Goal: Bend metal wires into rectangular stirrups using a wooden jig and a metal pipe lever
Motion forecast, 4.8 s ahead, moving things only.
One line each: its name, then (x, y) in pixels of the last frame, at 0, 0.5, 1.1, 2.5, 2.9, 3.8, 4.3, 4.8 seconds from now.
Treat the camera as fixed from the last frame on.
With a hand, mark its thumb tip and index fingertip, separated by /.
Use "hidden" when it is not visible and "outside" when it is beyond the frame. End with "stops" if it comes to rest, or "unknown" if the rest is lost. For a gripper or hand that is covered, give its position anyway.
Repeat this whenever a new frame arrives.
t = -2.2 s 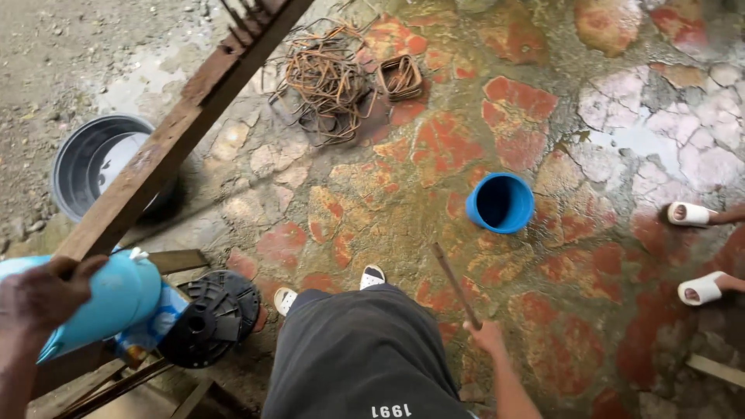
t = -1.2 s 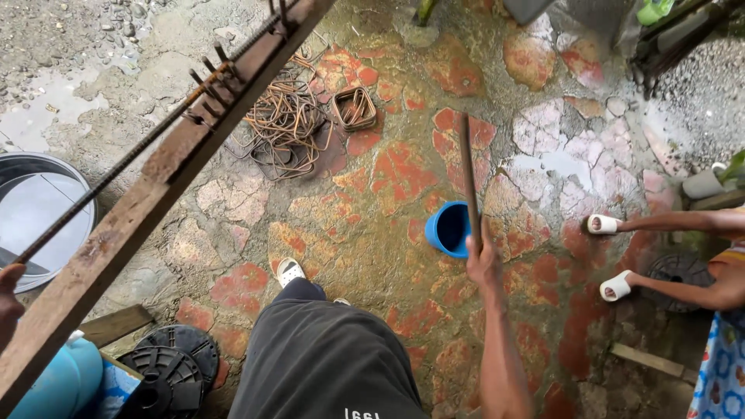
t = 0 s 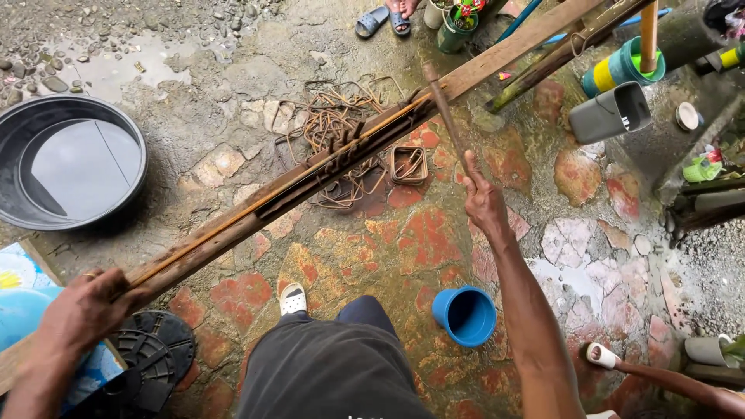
rusty metal pipe lever: (475, 180) (529, 159) (538, 95) (543, 32) (535, 33) (543, 35) (540, 41) (548, 39)
thin rusty rebar rod: (256, 205) (351, 161) (302, 180) (303, 170) (301, 173) stops
left hand: (150, 295)/(117, 303) (398, 145)/(399, 124) (372, 138)/(367, 135) (377, 135)/(374, 133) (377, 133)/(377, 133) (382, 132)/(378, 135) (382, 122)/(381, 129) (376, 135)/(377, 131)
right hand: (466, 180)/(474, 152) (514, 157)/(504, 131) (531, 106)/(520, 93) (536, 53)/(523, 31) (537, 42)/(526, 30) (555, 36)/(547, 27) (558, 41)/(548, 33) (562, 37)/(554, 29)

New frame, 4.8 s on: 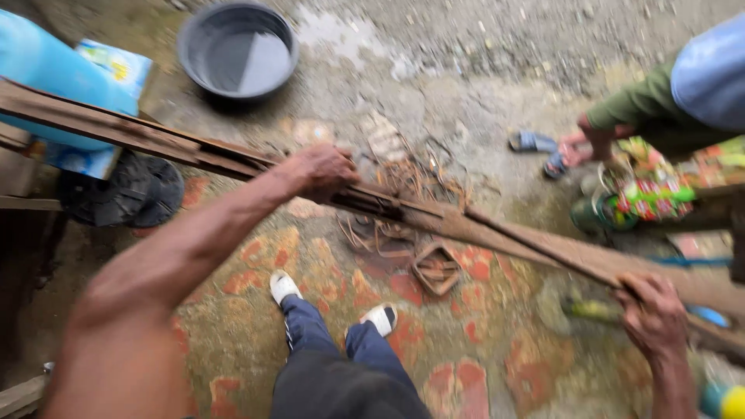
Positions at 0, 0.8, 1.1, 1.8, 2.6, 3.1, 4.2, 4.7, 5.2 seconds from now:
rusty metal pipe lever: (605, 279) (610, 280) (592, 263) (549, 251) (551, 261) (549, 258) (545, 261) stops
thin rusty rebar rod: (233, 151) (265, 157) (257, 157) (249, 156) (246, 158) (248, 157) (256, 160) stops
right hand: (621, 292)/(620, 277) (605, 282)/(602, 271) (599, 271)/(597, 257) (554, 271)/(562, 243) (675, 303)/(685, 313) (674, 308)/(684, 309) (686, 308)/(697, 330) (676, 310)/(686, 337) (673, 318)/(682, 338)

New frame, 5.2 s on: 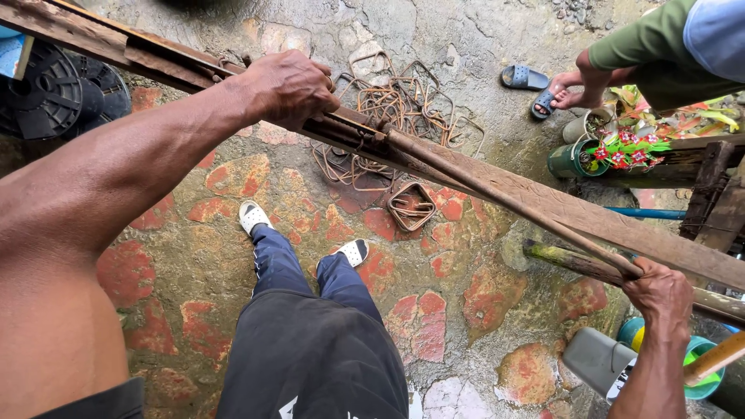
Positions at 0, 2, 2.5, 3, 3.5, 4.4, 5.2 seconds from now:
rusty metal pipe lever: (519, 206) hidden hidden (347, 305) (322, 299) (309, 297) (322, 281)
thin rusty rebar rod: (200, 63) (180, 28) (110, 44) (169, 43) (140, 36) (156, 40) (158, 37)
left hand: (316, 113)/(315, 113) (141, 67)/(128, 20) (92, 82)/(99, 40) (131, 54)/(139, 42) (136, 81)/(105, 31) (134, 41)/(119, 2) (134, 33)/(129, 18)

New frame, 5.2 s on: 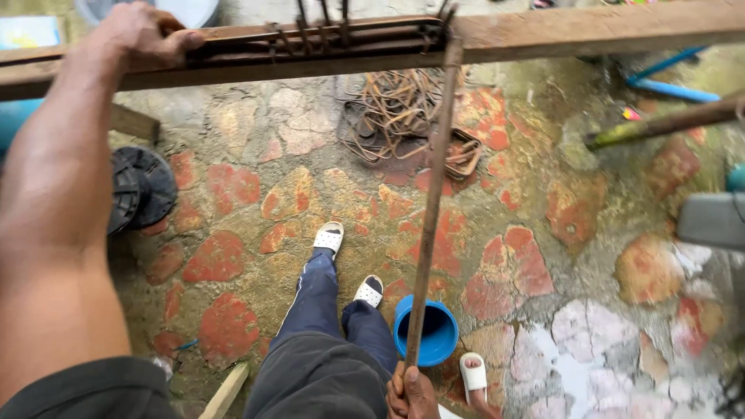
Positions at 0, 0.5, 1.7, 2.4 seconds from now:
rusty metal pipe lever: (431, 215) (423, 218) (306, 146) (287, 122)
thin rusty rebar rod: (215, 38) (206, 37) (198, 40) (191, 41)
left hand: (200, 38)/(186, 35) (204, 56)/(187, 17) (198, 70)/(165, 36) (194, 70)/(161, 41)
right hand: (411, 365)/(398, 388) (398, 364)/(385, 390) (168, 218)/(145, 231) (140, 169)/(114, 188)

